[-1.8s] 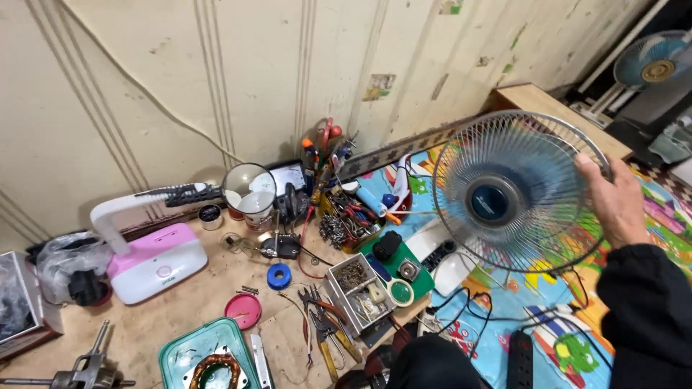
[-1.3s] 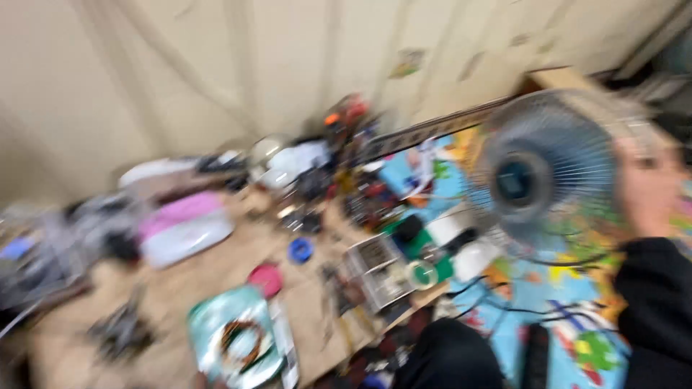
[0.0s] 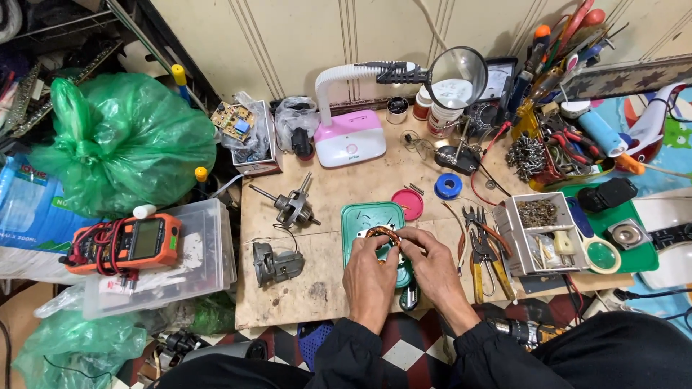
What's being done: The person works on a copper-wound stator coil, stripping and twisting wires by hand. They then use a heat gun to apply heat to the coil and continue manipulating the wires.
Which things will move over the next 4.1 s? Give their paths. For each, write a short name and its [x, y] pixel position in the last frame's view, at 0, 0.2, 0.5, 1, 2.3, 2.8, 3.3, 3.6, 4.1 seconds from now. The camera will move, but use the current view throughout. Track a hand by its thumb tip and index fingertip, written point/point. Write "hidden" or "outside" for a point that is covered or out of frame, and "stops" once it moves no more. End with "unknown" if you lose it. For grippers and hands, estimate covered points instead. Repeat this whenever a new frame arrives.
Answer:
right hand: [404, 242]/[394, 235] [404, 243]/[394, 239] [404, 241]/[395, 236] [400, 244]/[392, 237] [400, 246]/[397, 252] [397, 246]/[394, 251] [397, 243]/[394, 248] [402, 238]/[398, 243] [400, 243]/[395, 249]

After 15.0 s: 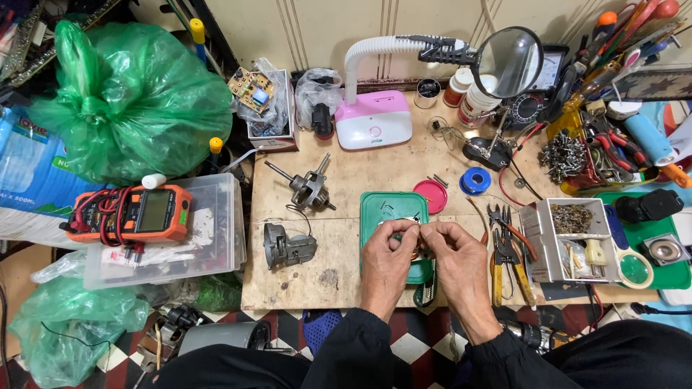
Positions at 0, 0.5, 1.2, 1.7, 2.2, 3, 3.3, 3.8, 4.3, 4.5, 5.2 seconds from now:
left hand: [415, 231]/[415, 226] [412, 230]/[409, 228] [412, 233]/[411, 232] [411, 233]/[411, 229] [410, 234]/[412, 229] [411, 233]/[412, 228] [410, 236]/[412, 231] [408, 244]/[403, 227] [418, 248]/[410, 243] [420, 251]/[412, 251] [403, 235]/[410, 227]

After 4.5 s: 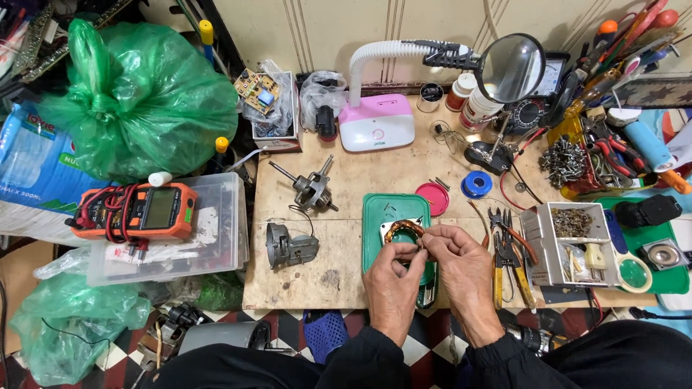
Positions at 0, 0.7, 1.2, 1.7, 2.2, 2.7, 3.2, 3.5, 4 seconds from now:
left hand: [423, 252]/[415, 252] [406, 236]/[413, 229] [409, 240]/[417, 229] [420, 253]/[414, 252] [416, 249]/[415, 250] stops

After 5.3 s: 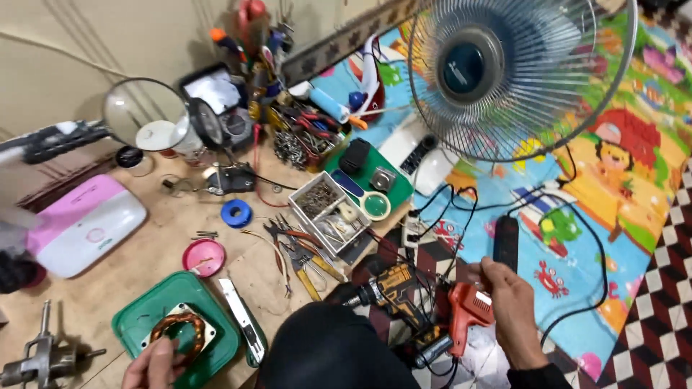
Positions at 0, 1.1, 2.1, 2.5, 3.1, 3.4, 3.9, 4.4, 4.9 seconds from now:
copper-wound stator coil: [180, 335] [180, 320] [171, 328] [165, 326] [164, 324] [165, 321] [150, 335] stops
orange soldering heat gun: [469, 308] [474, 296] [548, 207] [354, 154] [347, 161] [348, 162] [276, 287] [266, 306] [256, 309]
left hand: [165, 342]/[164, 339] [163, 325]/[162, 323] [168, 324]/[169, 319] [165, 326]/[170, 320] [166, 325]/[171, 319] [172, 319]/[175, 314] [168, 328]/[174, 324] [178, 324]/[179, 321] [176, 325]/[179, 322]
right hand: [486, 261]/[472, 265] [468, 303]/[478, 302] [484, 216]/[486, 211] [350, 185]/[361, 197] [344, 188]/[354, 201] [344, 188]/[361, 206] [277, 312]/[284, 280] [268, 325]/[275, 317] [262, 330]/[268, 306]

